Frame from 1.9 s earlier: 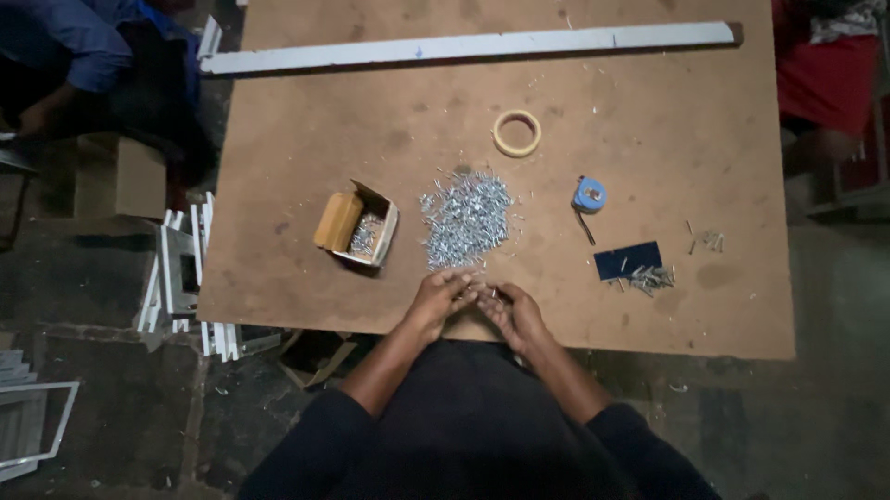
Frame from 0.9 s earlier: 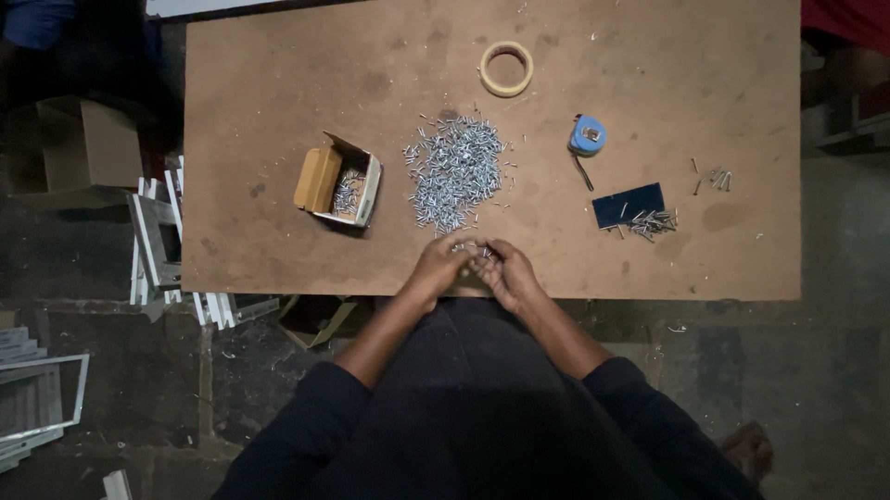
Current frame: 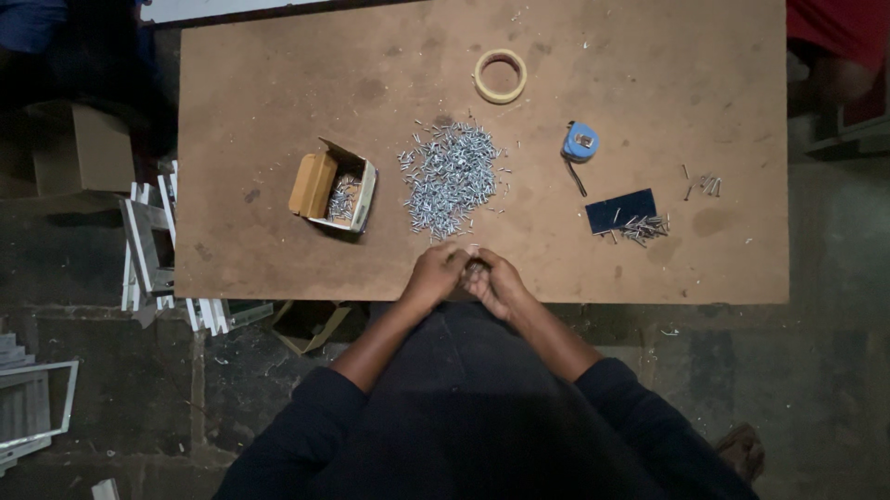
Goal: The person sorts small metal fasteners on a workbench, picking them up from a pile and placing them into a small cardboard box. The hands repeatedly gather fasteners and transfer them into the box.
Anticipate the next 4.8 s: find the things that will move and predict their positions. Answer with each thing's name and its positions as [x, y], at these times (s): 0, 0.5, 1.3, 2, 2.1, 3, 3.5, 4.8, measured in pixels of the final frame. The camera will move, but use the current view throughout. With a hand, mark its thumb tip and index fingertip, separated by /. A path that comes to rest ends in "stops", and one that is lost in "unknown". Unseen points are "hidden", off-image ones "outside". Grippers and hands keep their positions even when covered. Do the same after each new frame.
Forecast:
small handful of silver screws: [476, 267] [475, 264] [467, 261] [474, 262] [470, 259] [467, 259] [474, 259] [483, 232]
left hand: [466, 252]/[467, 262] [471, 253]/[480, 251] [454, 245]/[464, 244] [463, 244]/[460, 250] [447, 232]/[451, 228] [470, 252]/[468, 244] [422, 236]/[428, 227] [413, 234]/[418, 218]
right hand: [479, 249]/[466, 255] [484, 247]/[469, 253] [483, 246]/[464, 248] [481, 249]/[465, 253] [482, 245]/[466, 249] [478, 245]/[459, 246] [481, 247]/[465, 248] [498, 216]/[474, 219]

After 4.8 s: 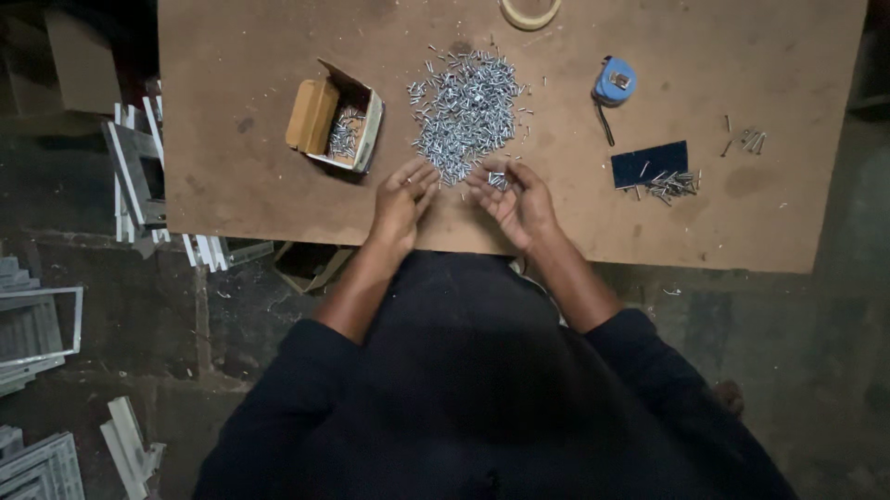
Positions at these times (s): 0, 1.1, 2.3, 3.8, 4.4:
small handful of silver screws: [496, 179] [480, 187] [445, 180] hidden hidden
left hand: [421, 178]/[426, 160] [464, 186]/[480, 160] [388, 235]/[382, 223] [447, 145]/[448, 134] [429, 134]/[441, 127]
right hand: [514, 163]/[488, 165] [492, 164]/[473, 167] [445, 159]/[431, 166] [562, 231]/[552, 226] [550, 226]/[539, 222]

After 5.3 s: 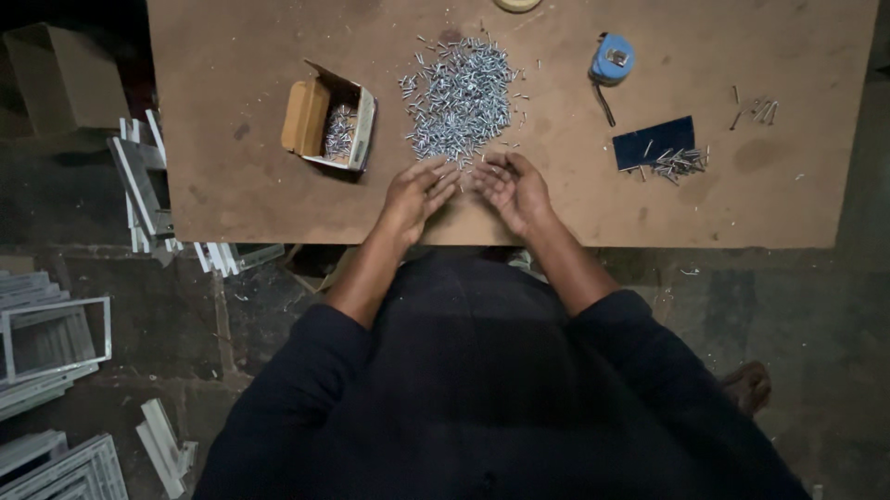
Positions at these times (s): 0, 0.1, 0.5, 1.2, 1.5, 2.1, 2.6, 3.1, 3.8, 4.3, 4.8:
pinch of silver screws: [437, 178] [466, 166] [494, 169] [485, 167] [382, 127] hidden hidden hidden hidden hidden hidden
handful of silver screws: hidden hidden hidden hidden hidden hidden hidden [445, 137] [507, 150] [497, 179] [501, 189]
left hand: [436, 166]/[449, 153] [448, 160]/[459, 145] [438, 158]/[442, 147] [393, 213]/[402, 206] [387, 230]/[393, 224] [445, 161]/[442, 121] [435, 150]/[438, 137] [448, 146]/[447, 133] [463, 123]/[459, 105] [455, 139]/[493, 146] [448, 149]/[477, 151]
right hand: [513, 155]/[490, 159] [511, 156]/[487, 159] [518, 146]/[494, 148] [492, 145]/[474, 149] [384, 104]/[370, 101] [557, 210]/[545, 215] [529, 202]/[518, 200] [526, 184]/[516, 183] [518, 130]/[501, 125] [487, 154]/[466, 154] [486, 165]/[469, 161]

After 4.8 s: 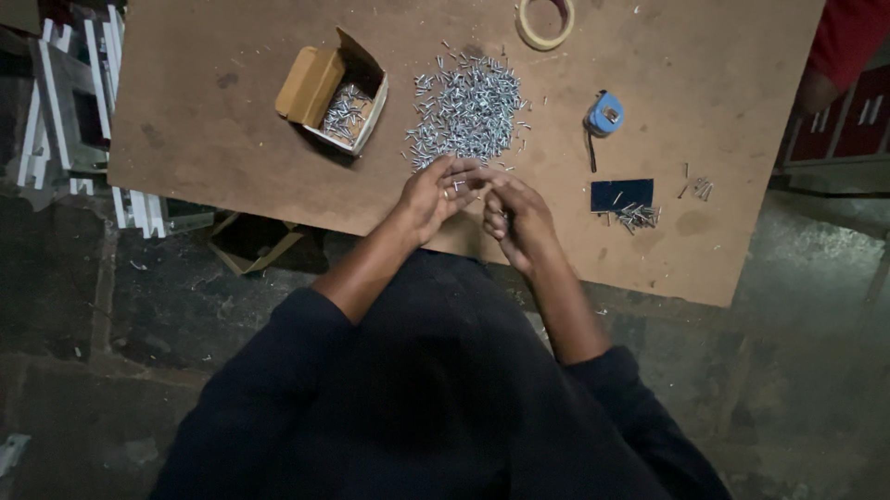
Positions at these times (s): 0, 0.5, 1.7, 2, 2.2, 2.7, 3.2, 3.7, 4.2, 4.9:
handful of silver screws: [495, 206] [488, 206] [499, 220] [493, 211] [515, 226] [494, 248] [456, 256] [442, 248] [441, 242] [458, 215]
left hand: [448, 155]/[472, 165] [453, 160]/[479, 170] [454, 166]/[478, 176] [455, 168]/[476, 178] [466, 184]/[488, 190] [469, 205]/[492, 225] [440, 215]/[459, 223] [432, 212]/[451, 219] [436, 206]/[454, 217] [453, 191]/[470, 199]
right hand: [496, 181]/[477, 172] [491, 191]/[469, 180] [510, 199]/[493, 191] [513, 203]/[502, 187] [534, 208]/[515, 205] [506, 227]/[486, 226] [480, 256]/[464, 238] [463, 245]/[443, 229] [465, 243]/[451, 236] [489, 209]/[474, 223]

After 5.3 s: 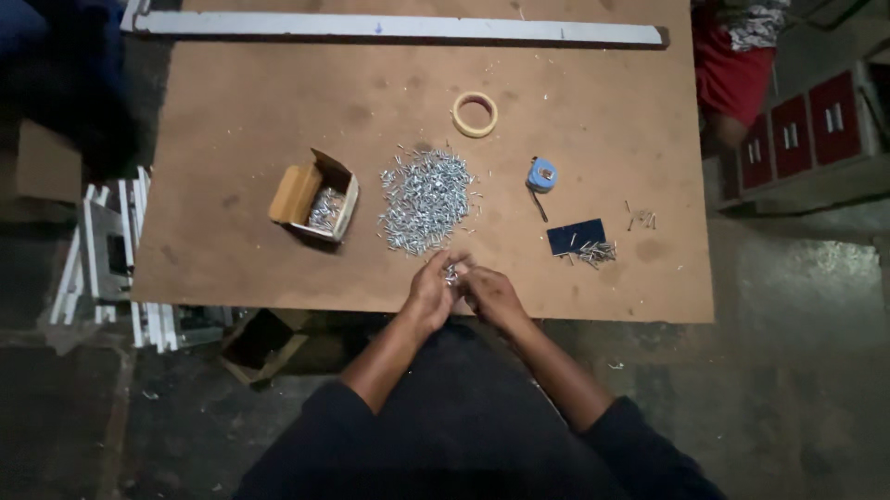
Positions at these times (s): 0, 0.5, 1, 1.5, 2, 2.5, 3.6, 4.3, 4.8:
handful of silver screws: [453, 275] [470, 288] [456, 295] [450, 299] [444, 303] [404, 295] [393, 283] [400, 277] [405, 274]
left hand: [444, 252]/[463, 255] [460, 268]/[476, 266] [446, 278]/[460, 278] [442, 285]/[452, 282] [438, 281]/[454, 286] [400, 280]/[414, 284] [402, 263]/[418, 274] [406, 256]/[424, 270] [408, 254]/[424, 262]
right hand: [469, 270]/[465, 284] [487, 282]/[477, 276] [485, 287]/[476, 284] [501, 307]/[497, 300] [463, 297]/[459, 294] [432, 299]/[426, 295] [405, 277]/[398, 278] [403, 281]/[401, 267] [433, 279]/[431, 273]

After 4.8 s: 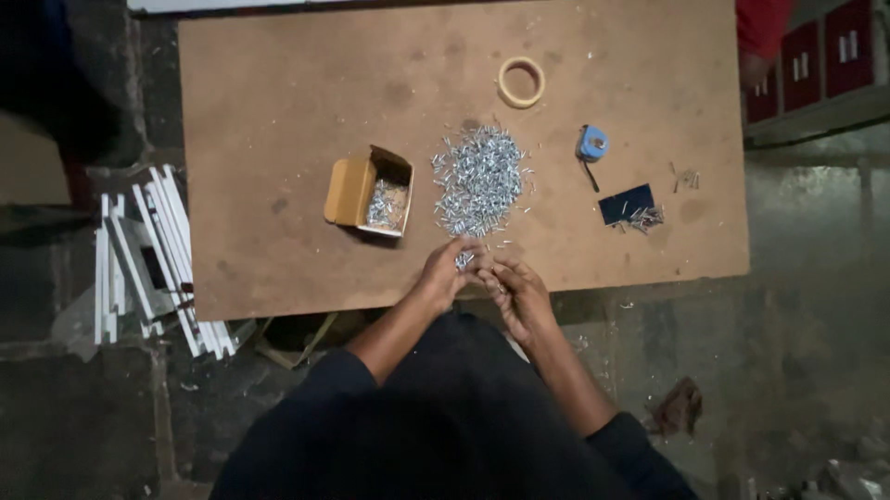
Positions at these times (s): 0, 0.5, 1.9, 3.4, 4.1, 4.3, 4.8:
handful of silver screws: [464, 260] [483, 253] [506, 264] hidden hidden hidden hidden
small bunch of silver screws: hidden hidden hidden [498, 183] [552, 197] [572, 224] [588, 272]
left hand: [463, 238]/[478, 244] [476, 231]/[493, 232] [491, 243]/[504, 236] [370, 294]/[370, 280] [460, 260]/[462, 253] [495, 253]/[500, 248] [536, 243]/[555, 243]
right hand: [499, 265]/[494, 258] [525, 258]/[516, 243] [545, 253]/[537, 221] [495, 193]/[494, 176] [555, 198]/[549, 186] [574, 214]/[563, 205] [583, 253]/[569, 261]

